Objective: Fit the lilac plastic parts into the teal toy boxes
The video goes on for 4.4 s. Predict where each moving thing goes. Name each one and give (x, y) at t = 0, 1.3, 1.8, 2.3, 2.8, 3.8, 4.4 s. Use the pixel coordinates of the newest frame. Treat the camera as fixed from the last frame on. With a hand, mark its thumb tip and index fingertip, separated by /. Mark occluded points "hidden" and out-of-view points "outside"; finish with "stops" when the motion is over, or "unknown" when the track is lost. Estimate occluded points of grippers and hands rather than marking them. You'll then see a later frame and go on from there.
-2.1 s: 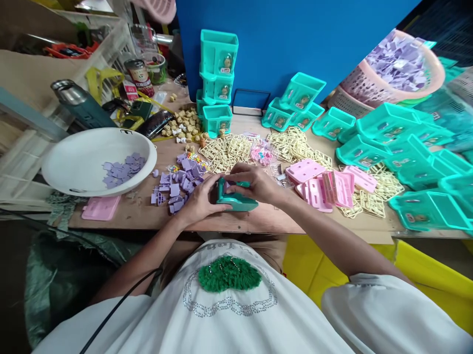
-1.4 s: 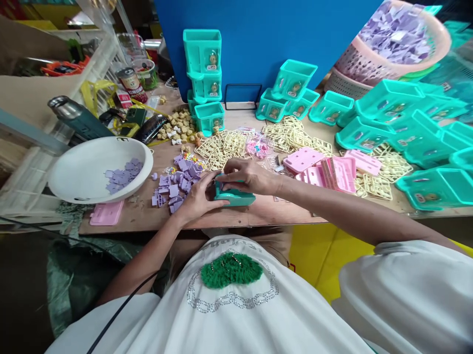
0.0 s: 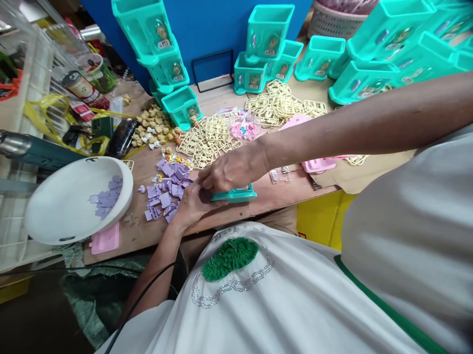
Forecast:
teal toy box: (234, 193) (235, 188) (235, 192) (238, 189) (236, 193) (248, 209) (249, 207)
lilac plastic part: hidden (224, 185) (221, 187) (224, 185) (227, 191) (241, 221) (242, 220)
left hand: (228, 203)/(216, 183) (233, 202)/(217, 168) (233, 200)/(217, 170) (234, 200)/(217, 169) (239, 212)/(217, 177) (248, 232)/(232, 193) (251, 233)/(237, 187)
right hand: (204, 191)/(215, 186) (227, 191)/(217, 186) (226, 192)/(215, 183) (220, 186)/(215, 182) (234, 192)/(234, 160) (249, 234)/(251, 165) (251, 237)/(240, 215)

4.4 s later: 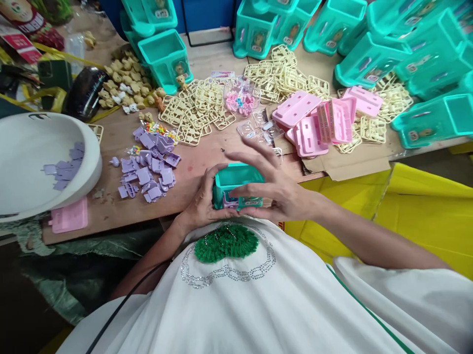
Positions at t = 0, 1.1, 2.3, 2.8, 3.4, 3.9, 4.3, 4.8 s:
teal toy box: (239, 188) (238, 188) (240, 176) (230, 168) (213, 165) (213, 165) (215, 164) (212, 168)
lilac plastic part: (230, 201) (227, 190) (230, 179) (219, 162) (197, 158) stops
tiny pink plastic piece: hidden hidden hidden hidden hidden hidden (237, 97) (206, 129)
left hand: (238, 215)/(226, 166) (234, 199)/(229, 162) (226, 176)/(224, 158) (215, 156)/(209, 151) (126, 149)/(125, 135) (173, 147)/(178, 140) (200, 163)/(200, 148) (196, 147)/(194, 134)
right hand: (239, 218)/(228, 195) (233, 203)/(227, 196) (232, 181)/(249, 142) (224, 158)/(238, 124) (248, 80)/(250, 64) (232, 103)/(231, 106) (239, 97)/(238, 103) (205, 130)/(211, 130)

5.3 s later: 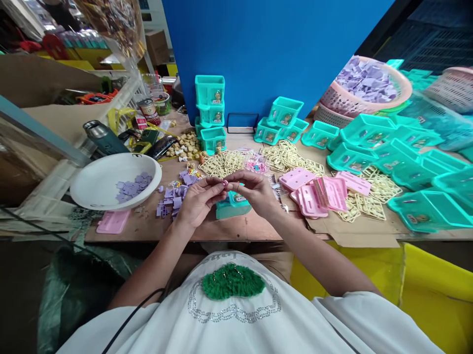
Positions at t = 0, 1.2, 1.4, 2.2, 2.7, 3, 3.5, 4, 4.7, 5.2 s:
lilac plastic part: hidden (224, 196) (225, 196) (224, 197) (218, 197) (218, 197) (215, 196) (215, 197) (222, 198) (230, 212)
tiny pink plastic piece: (226, 183) (228, 191) (228, 191) (227, 193) hidden hidden hidden hidden hidden hidden
left hand: (226, 186)/(221, 181) (238, 207)/(222, 190) (240, 207)/(222, 191) (241, 206)/(224, 192) (243, 206)/(225, 192) (245, 207)/(224, 192) (245, 208)/(225, 192) (244, 208)/(226, 193) (242, 208)/(223, 191) (238, 222)/(229, 200)
right hand: (224, 187)/(226, 183) (230, 190)/(233, 196) (231, 191)/(232, 195) (231, 192)/(233, 197) (224, 192)/(233, 197) (223, 195)/(234, 201) (222, 196)/(232, 202) (220, 194)/(231, 201) (231, 191)/(235, 198) (237, 213)/(239, 221)

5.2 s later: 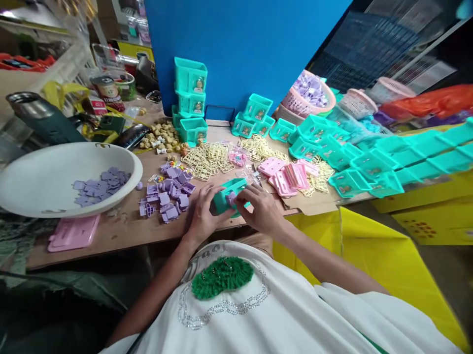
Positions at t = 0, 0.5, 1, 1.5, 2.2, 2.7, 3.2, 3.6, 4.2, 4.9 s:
lilac plastic part: (231, 198) (230, 211) (226, 210) (221, 209) stops
cream plastic parts frame: hidden hidden hidden (216, 158) (213, 158) (216, 154) (223, 158) (218, 156) (234, 158) (220, 159)
cream plastic parts frame: hidden hidden hidden hidden hidden hidden (254, 145) (233, 149) (234, 153) (214, 158)
left hand: (233, 209)/(223, 188) (222, 214)/(221, 189) (225, 208)/(215, 180) (188, 177)/(181, 170) (206, 170)/(202, 169) (212, 161)/(212, 158) (214, 151)/(216, 147) (206, 150)/(208, 144) (227, 158)/(223, 151) (211, 158)/(216, 147)
right hand: (235, 199)/(237, 206) (234, 215)/(234, 221) (248, 192)/(240, 183) (267, 165)/(258, 161) (216, 158)/(217, 165) (240, 147)/(233, 143) (244, 138)/(248, 137) (243, 139)/(241, 145) (237, 160)/(245, 162) (327, 184)/(321, 188)

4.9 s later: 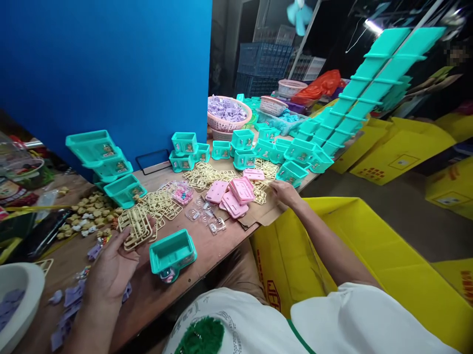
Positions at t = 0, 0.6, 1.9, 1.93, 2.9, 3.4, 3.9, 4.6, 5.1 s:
cream plastic parts frame: (137, 228) (153, 227) (140, 224) (139, 225) (149, 230) (150, 227) (163, 240) (171, 250) (171, 251)
cream plastic parts frame: (138, 223) (154, 220) (144, 217) (144, 217) (151, 223) (151, 221) (162, 234) (172, 247) (171, 249)
cream plastic parts frame: (272, 189) (237, 175) (277, 185) (275, 189) stops
left hand: (133, 227)/(137, 210) (149, 226)/(148, 211) (138, 218)/(135, 217) (139, 218)/(136, 217) (140, 226)/(141, 226) (139, 231)/(137, 226) (158, 246)/(152, 238) (94, 245)/(91, 236) (118, 242)/(112, 239)
right hand: (271, 187)/(269, 192) (237, 165)/(239, 169) (271, 180)/(284, 181) (270, 180)/(284, 182) (155, 233)/(171, 223) (158, 226)/(171, 222) (165, 245)/(176, 237) (169, 250)/(179, 246) (153, 247)/(161, 244)

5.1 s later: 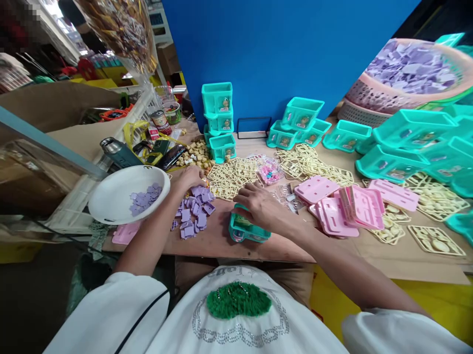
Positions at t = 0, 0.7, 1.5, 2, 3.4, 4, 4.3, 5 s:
teal toy box: (249, 226) (249, 226) (249, 226) (249, 226) (249, 226) (249, 226) (249, 226) (249, 216)
small orange toy figure: hidden (205, 165) (253, 211) (251, 214) (251, 214) (251, 214) (252, 212) (253, 209)
small clear packet: hidden hidden hidden (253, 154) (240, 147) (255, 209) (251, 212) (267, 200)
left hand: (204, 185)/(202, 181) (203, 160)/(202, 161) (216, 177)/(219, 172) (221, 181)/(225, 179) (245, 154)/(236, 142) (239, 204)/(237, 196) (236, 205)/(237, 197) (256, 231)/(250, 214)
right hand: (232, 208)/(238, 209) (198, 166)/(210, 165) (253, 205)/(248, 203) (248, 150)/(251, 145) (243, 140)/(242, 130) (264, 204)/(265, 209) (254, 209)/(253, 213) (275, 202)/(275, 208)

